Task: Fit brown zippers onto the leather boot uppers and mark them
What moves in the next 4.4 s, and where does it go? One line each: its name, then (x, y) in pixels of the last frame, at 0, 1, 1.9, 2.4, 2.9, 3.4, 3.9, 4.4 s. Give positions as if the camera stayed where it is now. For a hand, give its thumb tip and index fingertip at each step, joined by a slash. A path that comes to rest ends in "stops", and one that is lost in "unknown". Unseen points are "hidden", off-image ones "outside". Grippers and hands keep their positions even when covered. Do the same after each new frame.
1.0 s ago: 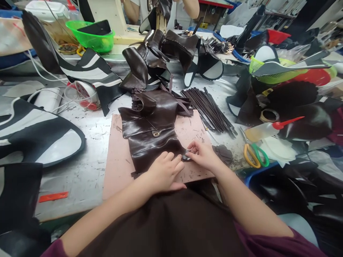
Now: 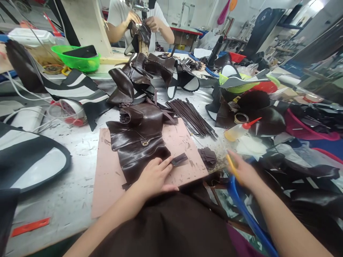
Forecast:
brown leather boot upper with buckle: (139, 141) (140, 140) (142, 139) (143, 142) (144, 144) (146, 143) (146, 145) (134, 150)
scissors with yellow and green handles: (230, 163) (216, 174) (235, 156) stops
left hand: (178, 189)/(172, 166) (177, 187)/(172, 164) (174, 179)/(173, 163) (175, 172)/(174, 163) (177, 165)/(175, 167) (176, 169)/(178, 171) (153, 177)/(146, 173) (116, 177)/(119, 168)
right hand: (225, 167)/(225, 153) (206, 168)/(204, 166) (211, 145)/(206, 144) (208, 161)/(202, 159) (181, 165)/(179, 166) (182, 169)/(183, 170) (190, 157)/(187, 166) (146, 133)/(153, 138)

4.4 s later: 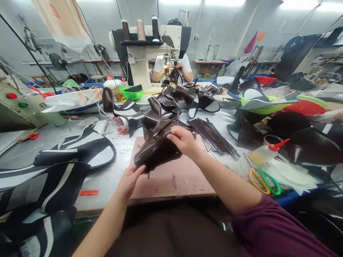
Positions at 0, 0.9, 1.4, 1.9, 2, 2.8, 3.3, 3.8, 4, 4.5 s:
brown leather boot upper with buckle: (159, 146) (166, 147) (167, 144) (178, 180) (178, 186) (185, 176) (182, 178) (179, 179) stops
left hand: (145, 163)/(147, 160) (148, 152)/(150, 149) (145, 151)/(147, 149) (157, 172)/(157, 172) (160, 174)/(159, 176) (164, 176)/(159, 176) (161, 177)/(160, 179) (157, 188)/(161, 189) (158, 192)/(156, 196) (153, 197)/(157, 197)
right hand: (168, 134)/(172, 139) (178, 171)/(168, 165) (181, 156)/(171, 145) (198, 188)/(184, 190) (195, 199)/(187, 199) (168, 187)/(174, 191) (167, 182)/(172, 188) (168, 180)/(171, 183) (167, 184)/(171, 189) (164, 188)/(169, 188)

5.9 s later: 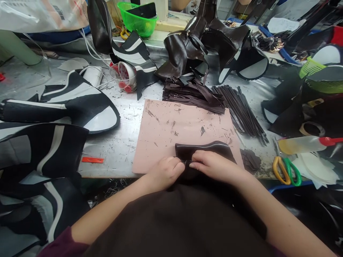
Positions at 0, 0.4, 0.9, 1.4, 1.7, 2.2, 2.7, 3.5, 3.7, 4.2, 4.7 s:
left hand: (177, 167)/(178, 172) (182, 169)/(182, 173) (175, 176)/(176, 178) (181, 177)/(183, 177) (181, 176)/(183, 176) (180, 176)/(183, 173) (189, 184)/(189, 168) (194, 182)/(192, 173) (197, 182)/(194, 173) (203, 182)/(204, 167) (204, 183)/(208, 169)
right hand: (190, 164)/(196, 169) (192, 171)/(198, 175) (189, 168)/(194, 171) (189, 168)/(193, 170) (189, 168)/(194, 170) (198, 163)/(202, 168) (196, 163)/(199, 166) (211, 164)/(212, 168) (211, 162)/(211, 165) (210, 161)/(210, 163) (210, 159)/(214, 157)

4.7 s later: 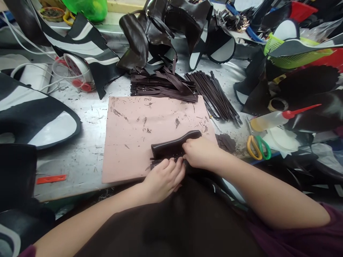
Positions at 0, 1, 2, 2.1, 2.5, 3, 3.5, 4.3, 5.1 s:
brown leather boot upper with buckle: (181, 153) (181, 152) (185, 152) (184, 152) (190, 152) (190, 163) (179, 162) (180, 164) (175, 159)
thin marking pen with yellow band: hidden (219, 121) (219, 121) (219, 121) (219, 121) (219, 121) (227, 116) (233, 112) (195, 170)
left hand: (181, 180)/(184, 165) (190, 178)/(197, 162) (189, 174)/(196, 165) (189, 173)/(196, 165) (187, 166)/(192, 162) (166, 159)/(165, 149) (158, 157)/(151, 145) (157, 162)/(156, 153) (162, 173)/(167, 165)
right hand: (185, 155)/(190, 151) (199, 154)/(204, 155) (215, 151)/(221, 157) (214, 150)/(220, 156) (215, 143)/(214, 142) (209, 147)/(203, 144) (231, 118)/(227, 118) (223, 125)/(224, 127) (180, 165)/(169, 161)

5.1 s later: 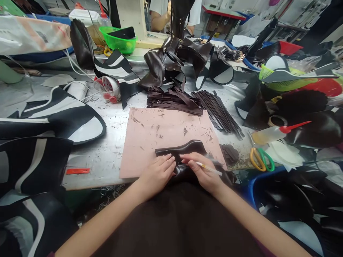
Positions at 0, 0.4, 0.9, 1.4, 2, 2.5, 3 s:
thin marking pen with yellow band: (203, 166) (195, 158) (191, 166) (190, 166) (190, 166) (196, 164) (194, 165)
right hand: (190, 160)/(181, 158) (187, 156)/(183, 161) (182, 163)/(180, 167) (183, 164)/(180, 168) (182, 165)/(180, 168) (187, 162)/(185, 166) (186, 162)/(184, 166)

